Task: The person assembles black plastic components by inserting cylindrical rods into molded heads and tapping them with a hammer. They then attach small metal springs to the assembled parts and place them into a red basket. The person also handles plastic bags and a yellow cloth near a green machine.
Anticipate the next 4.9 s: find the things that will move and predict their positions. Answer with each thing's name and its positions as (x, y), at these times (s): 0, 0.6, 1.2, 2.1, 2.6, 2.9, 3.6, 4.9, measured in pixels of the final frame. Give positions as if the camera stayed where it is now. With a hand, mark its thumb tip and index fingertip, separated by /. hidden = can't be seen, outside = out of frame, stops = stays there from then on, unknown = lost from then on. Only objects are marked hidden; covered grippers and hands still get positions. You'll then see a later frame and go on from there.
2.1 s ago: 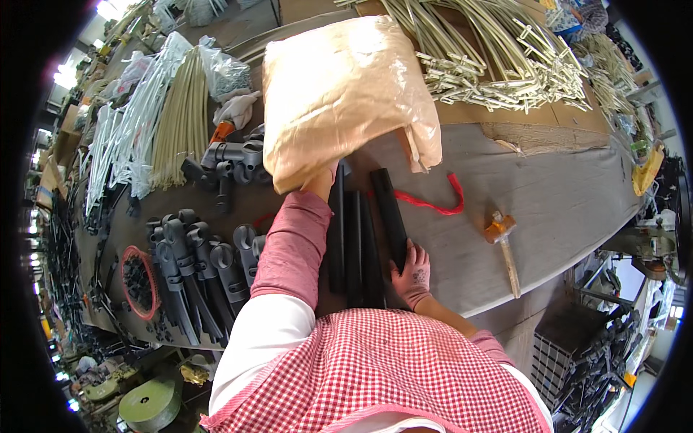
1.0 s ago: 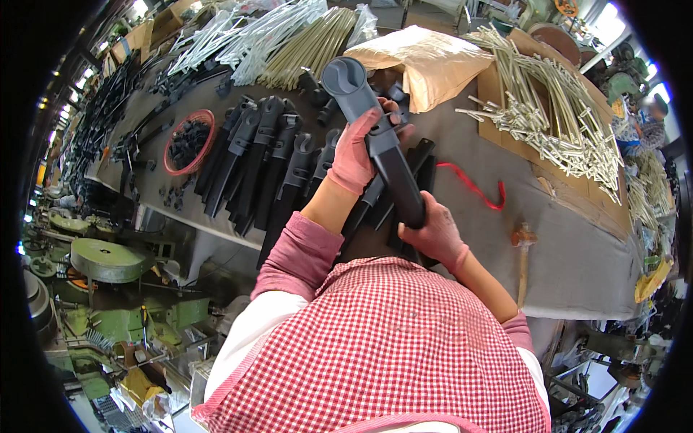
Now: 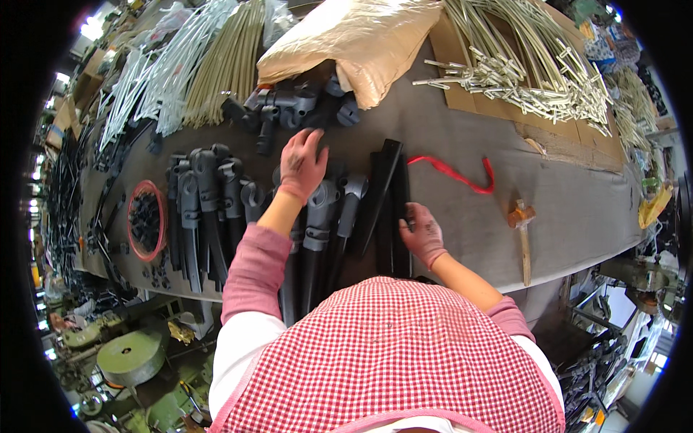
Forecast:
black slotted tube: (377, 195) (415, 179) (444, 203) (390, 294) (301, 293) (238, 273) hidden hidden
gray molded plastic head: hidden hidden (324, 93) (232, 208) (219, 190) (231, 197) hidden hidden
black slotted tube: (401, 216) (401, 216) (401, 216) (401, 216) (401, 216) (401, 216) (407, 204) (413, 230)
gray molded plastic head: hidden hidden hidden hidden hidden hidden (287, 100) (245, 142)
left hand: (323, 150)/(321, 134) (349, 129)/(350, 123) (306, 87)/(337, 72) (241, 210)/(259, 176) (259, 223)/(251, 202) (244, 231)/(220, 206) (291, 102)/(290, 91) (211, 151)/(246, 122)
right hand: (403, 223)/(408, 207) (384, 211)/(395, 196) (443, 219)/(434, 194) (390, 287)/(393, 270) (272, 260)/(274, 240) (310, 270)/(302, 260) (400, 250)/(421, 220) (396, 262)/(395, 219)

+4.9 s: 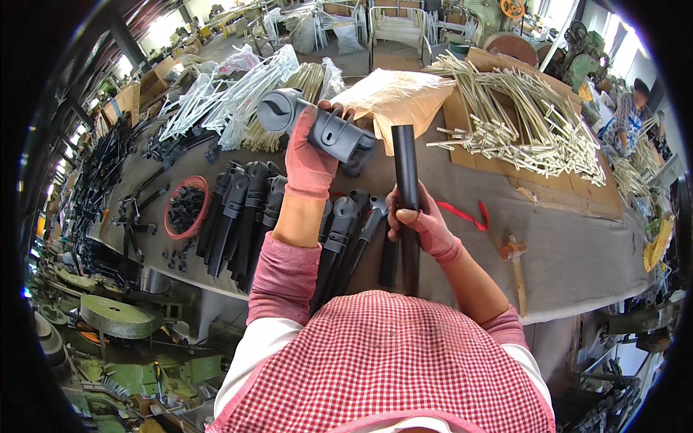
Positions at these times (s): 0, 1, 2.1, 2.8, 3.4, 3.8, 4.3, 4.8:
black slotted tube: (407, 200) (347, 241) hidden hidden hidden hidden hidden hidden
gray molded plastic head: (316, 127) (325, 159) (295, 213) (295, 213) hidden hidden hidden hidden
black slotted tube: (389, 258) (389, 258) (405, 227) (380, 198) (360, 211) (353, 223) (357, 235) (374, 269)
gray molded plastic head: hidden hidden (358, 163) (358, 214) (274, 165) (266, 160) (277, 162) (308, 221)
left hand: (309, 110)/(327, 106) (343, 209)/(316, 182) (362, 178)/(348, 164) (365, 210)/(375, 206) (266, 157)/(272, 149) (275, 153)/(282, 143) (292, 162)/(303, 154) (319, 212)/(326, 203)
right hand: (393, 210)/(396, 190) (340, 262)/(346, 233) (401, 265)/(422, 239) (370, 238)/(376, 213) (368, 257)/(380, 240) (379, 262)/(383, 241) (388, 277)/(388, 254) (385, 297)/(388, 272)

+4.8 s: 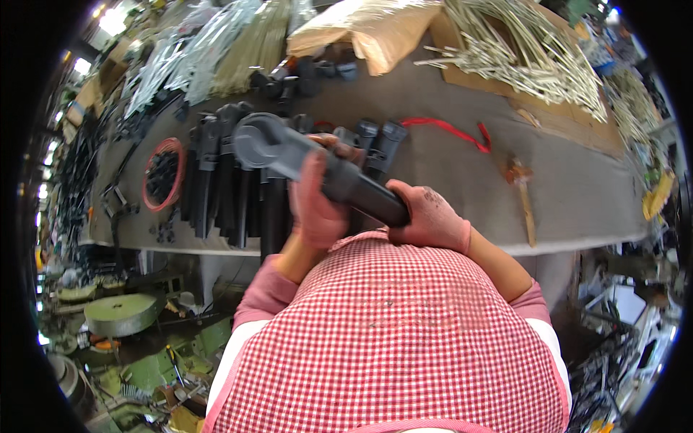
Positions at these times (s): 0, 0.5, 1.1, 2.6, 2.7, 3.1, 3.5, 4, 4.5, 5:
black slotted tube: (374, 199) (419, 210) (442, 163) (439, 126) (429, 134) (361, 176) (414, 185) (407, 219) (377, 197) hidden
gray molded plastic head: (287, 154) (279, 150) (414, 206) (410, 206) (350, 183) (244, 106) (366, 103) (423, 151) (394, 132) hidden
wooden-handled hammer: (523, 195) (523, 195) (521, 189) (464, 183) stops
left hand: (299, 140)/(307, 129) (281, 131)/(293, 127) (410, 230)/(410, 210) (414, 240)/(414, 215) (368, 202)/(374, 182) (258, 96)/(273, 87) (390, 144)/(395, 134) (261, 286)/(270, 290) (261, 251)/(274, 248) (285, 270)/(288, 270)
right hand: (390, 231)/(390, 202) (443, 246)/(447, 228) (518, 203)/(532, 203) (435, 149)/(419, 151) (415, 149)/(415, 144) (380, 217)/(380, 193) (404, 201)/(404, 189) (408, 208)/(420, 197) (383, 194)/(389, 166) (361, 228)/(389, 208)

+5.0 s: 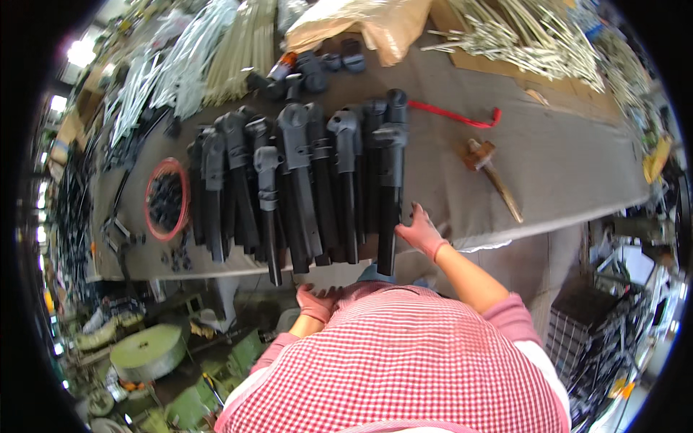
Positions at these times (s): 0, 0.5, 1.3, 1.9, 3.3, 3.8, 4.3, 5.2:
wooden-handled hammer: (491, 173) (491, 173) (491, 173) (538, 180) (555, 167) stops
pile of black tubes with gray heads: (303, 184) (300, 189) (298, 171) stops
left hand: (317, 278)/(318, 276) (273, 240)/(276, 235) (277, 259)/(281, 256) (265, 242)/(261, 244) (312, 209)/(302, 198) (438, 253)/(453, 237) (414, 217)/(446, 207) (443, 370)/(457, 362)
right hand: (395, 226)/(417, 201) (373, 210)/(392, 183) (446, 214)/(458, 198) (520, 208)/(523, 216) (466, 317)/(462, 320) (425, 367)/(418, 370) (374, 374)/(370, 373) (431, 367)/(419, 364)

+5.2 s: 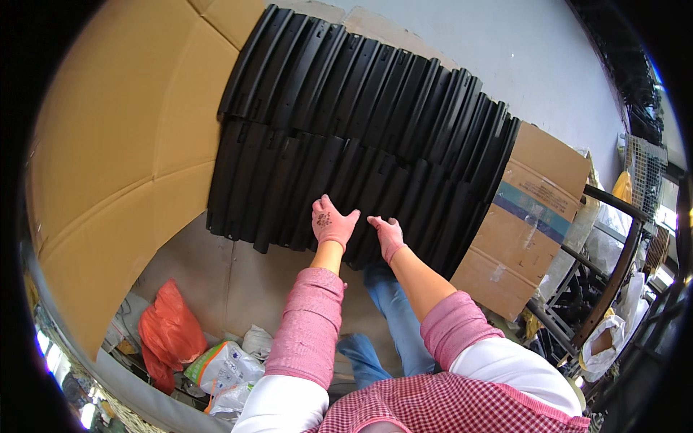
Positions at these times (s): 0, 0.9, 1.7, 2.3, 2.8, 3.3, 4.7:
bunch of black slotted tubes: (363, 200) (376, 200) (322, 365) outside stops
black slotted tube: hidden hidden hidden (232, 431) (213, 412) (207, 425) outside
left hand: (357, 213)/(324, 196) (376, 222)/(365, 217) (336, 385)/(321, 364) outside outside outside outside
right hand: (372, 216)/(386, 216) (376, 212)/(382, 209) (341, 370)/(337, 352) outside (224, 429)/(217, 424) outside outside

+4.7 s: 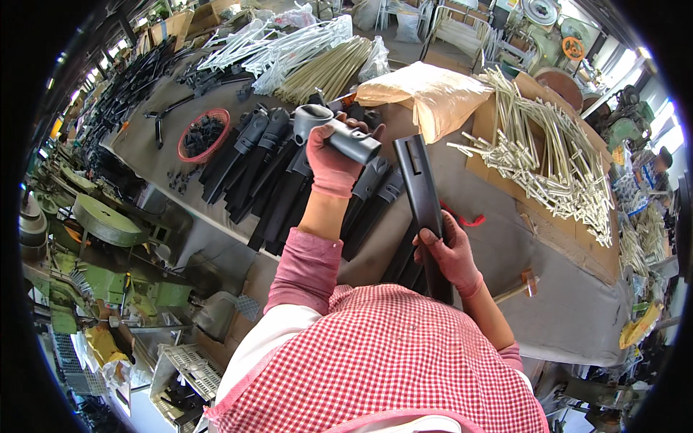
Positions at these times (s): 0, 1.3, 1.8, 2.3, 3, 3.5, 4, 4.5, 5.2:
black slotted tube: (426, 211) (356, 242) (356, 242) hidden hidden hidden hidden hidden hidden
gray molded plastic head: (335, 133) (393, 181) (393, 181) hidden hidden hidden hidden hidden hidden
black slotted tube: hidden (450, 259) (452, 273) (394, 186) (389, 211) (357, 234) (357, 234) (357, 234) hidden
gray molded plastic head: hidden hidden (342, 120) (362, 104) (363, 128) (384, 178) stops
black slotted tube: hidden hidden (442, 237) (442, 237) (442, 237) (442, 237) (440, 245) (450, 197) (397, 174)
gray molded plastic head: hidden hidden hidden hidden hidden hidden (362, 117) (378, 95) (350, 89)
left hand: (331, 127)/(345, 117) (350, 125)/(349, 124) (350, 121)/(354, 117) (368, 94)/(389, 95) (374, 130)/(388, 136) (363, 131)/(360, 129) (362, 128)/(367, 119) (374, 89)/(382, 87) (352, 78)/(371, 81)
right hand: (422, 231)/(422, 217) (434, 260)/(439, 252) (432, 302)/(450, 302) (391, 235)/(404, 222) (386, 244)/(394, 228) (370, 243)/(378, 246) (429, 291)/(434, 272) (455, 225)/(461, 215) (385, 206)/(419, 171)

